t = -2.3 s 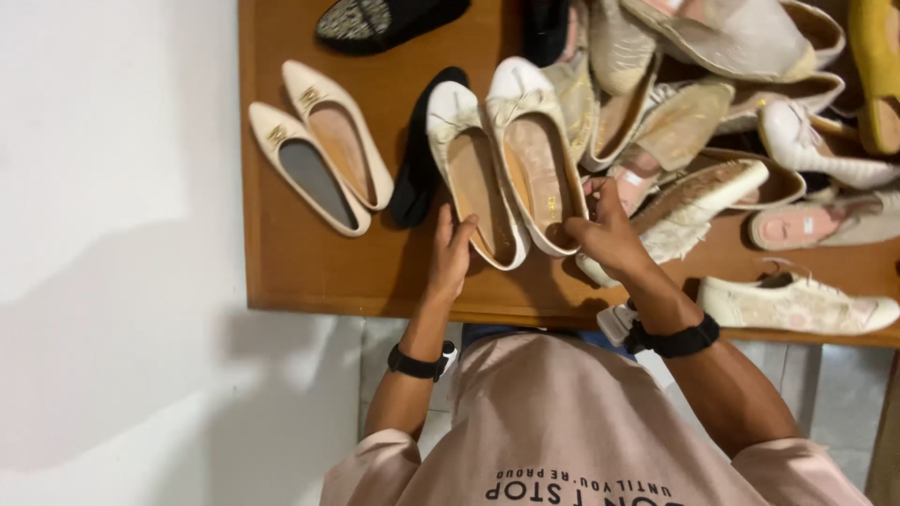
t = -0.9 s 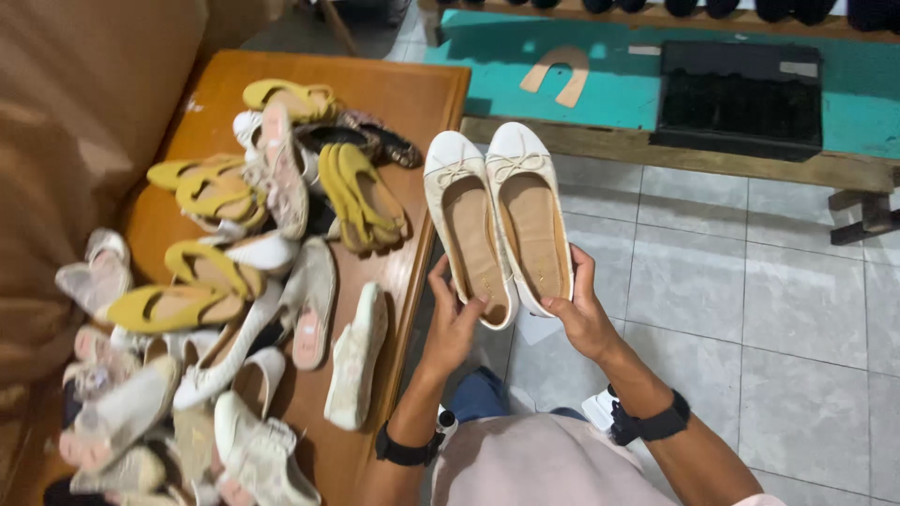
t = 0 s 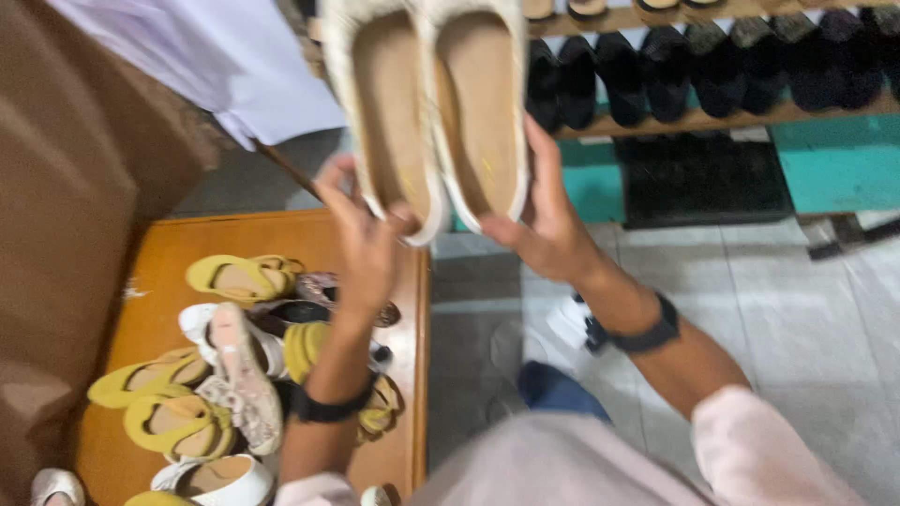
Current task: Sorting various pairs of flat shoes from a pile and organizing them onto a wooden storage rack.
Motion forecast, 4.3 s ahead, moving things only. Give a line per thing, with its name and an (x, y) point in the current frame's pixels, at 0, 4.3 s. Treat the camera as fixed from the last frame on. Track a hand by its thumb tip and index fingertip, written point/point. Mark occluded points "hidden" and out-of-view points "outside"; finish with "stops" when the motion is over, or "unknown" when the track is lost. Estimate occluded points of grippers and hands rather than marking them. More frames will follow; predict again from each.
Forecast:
left hand: (402, 209)/(359, 159) outside

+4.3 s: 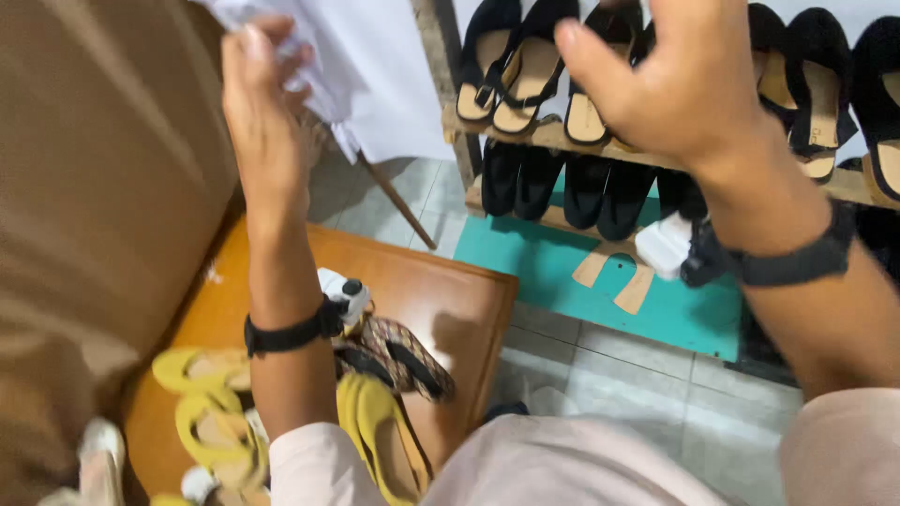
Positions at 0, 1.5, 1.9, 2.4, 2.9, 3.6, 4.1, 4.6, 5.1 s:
white quilted ballet flat with bow: hidden outside outside outside outside outside outside (292, 436) (288, 457)
white quilted ballet flat with bow: hidden outside outside outside outside outside outside (219, 504) outside
left hand: (235, 44)/(258, 17) outside outside outside outside outside outside outside outside

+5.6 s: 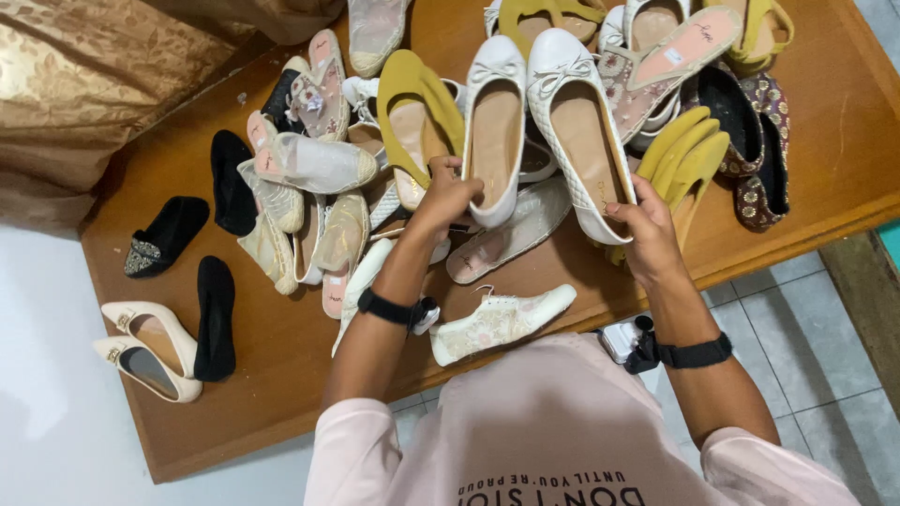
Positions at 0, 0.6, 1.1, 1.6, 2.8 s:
white quilted ballet flat with bow: (581, 136) (519, 132) (484, 141) (605, 206) hidden
white quilted ballet flat with bow: (494, 131) (453, 149) (412, 148) (521, 174) outside
left hand: (479, 189)/(459, 170) (460, 227)/(432, 188) (425, 222)/(397, 183) (484, 274)/(478, 200) outside
right hand: (612, 208)/(609, 172) (527, 222)/(546, 183) (474, 243)/(506, 195) (542, 291)/(591, 258) outside

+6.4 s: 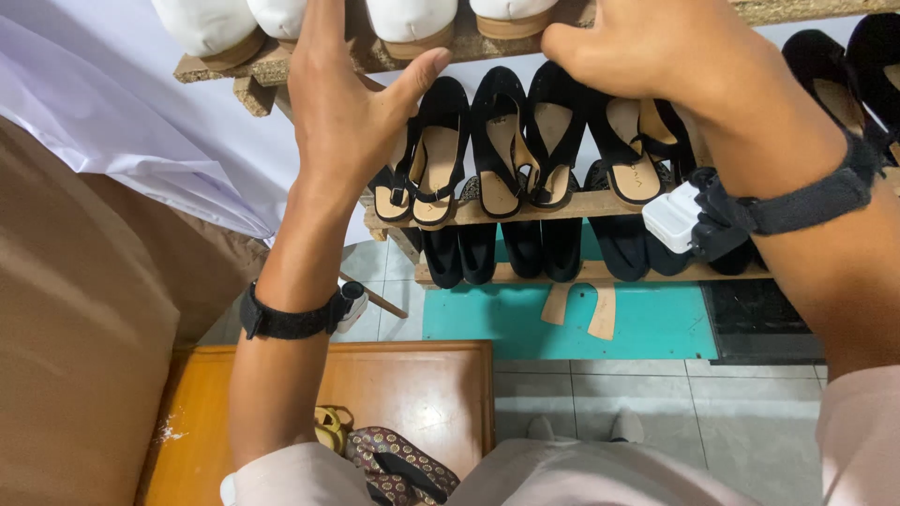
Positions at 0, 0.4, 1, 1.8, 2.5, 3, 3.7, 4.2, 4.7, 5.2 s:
left hand: (445, 57)/outside (379, 101)/(325, 51) outside outside outside outside outside outside outside outside
right hand: (560, 33)/(582, 13) (613, 81)/(608, 63) (371, 359)/(364, 355) outside outside outside outside outside outside outside

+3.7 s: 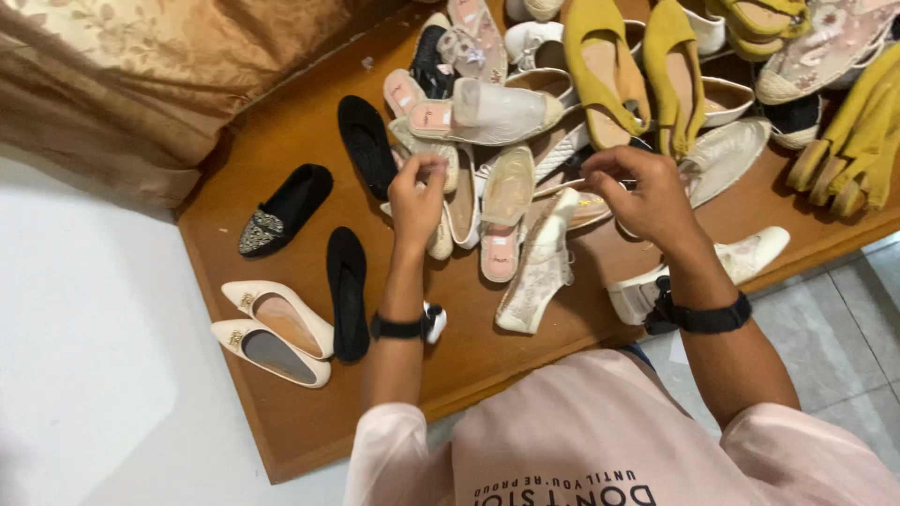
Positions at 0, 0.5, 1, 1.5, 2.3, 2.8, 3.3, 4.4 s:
white mesh espadrille mule: (489, 112) (497, 109) (365, 154) (336, 173) stops
mustard yellow slingback flat: (606, 70) (606, 70) (606, 70) (583, 61) (513, 82) (442, 148) (453, 165) (453, 165)
mustard yellow slingback flat: (675, 76) (675, 76) (655, 63) (656, 75) (634, 75) (516, 124) (478, 134) (478, 134)
white quilted ballet flat with bow: (537, 45) (537, 45) (537, 45) (537, 45) (537, 45) (537, 45) (537, 45) (571, 41)
white quilted ballet flat with bow: hidden outside outside outside outside outside outside (534, 15)
left hand: (441, 165)/(440, 162) (486, 110)/(469, 103) (367, 145)/(354, 134) (584, 90)/(562, 90) (534, 107)/(516, 91) (461, 160)/(451, 155) (460, 150)/(448, 156) (560, 62)/(546, 65)
right hand: (593, 175)/(589, 168) (687, 84)/(682, 76) (671, 82)/(688, 51) (671, 92)/(713, 42) (665, 76)/(671, 53) (562, 108)/(557, 94) (593, 52)/(591, 49) (606, 38)/(622, 10)

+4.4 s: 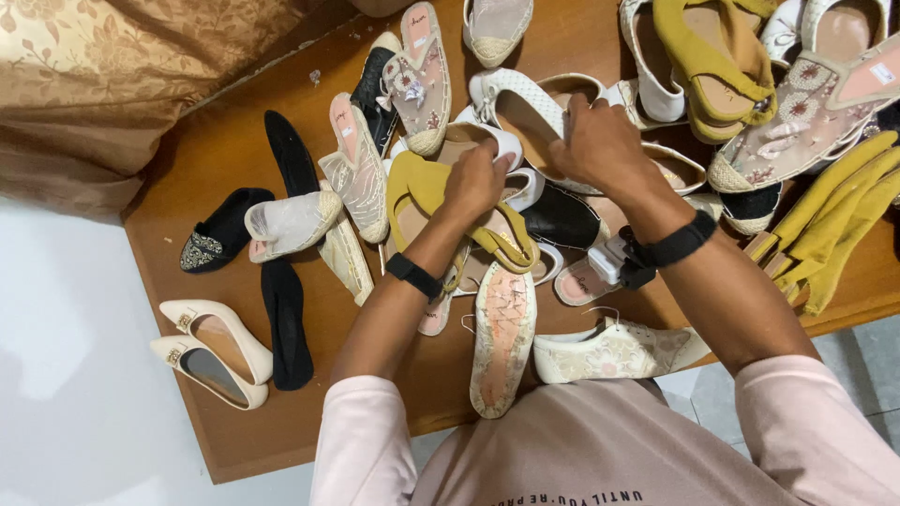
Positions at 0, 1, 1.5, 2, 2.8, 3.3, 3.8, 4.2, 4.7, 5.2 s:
white quilted ballet flat with bow: (532, 124) (573, 187) (560, 218) (546, 264) outside outside outside outside hidden hidden
white quilted ballet flat with bow: (470, 145) (491, 232) (501, 243) (450, 357) outside outside outside hidden hidden hidden
left hand: (511, 159)/(499, 155) (500, 244)/(472, 234) (495, 263)/(465, 231) (477, 318)/(429, 276) (549, 451)/(523, 408) outside outside outside unknown
right hand: (558, 147)/(578, 116) (611, 222)/(616, 199) (585, 271)/(595, 227) (566, 325)/(600, 254) (662, 502)/(734, 468) outside outside outside unknown

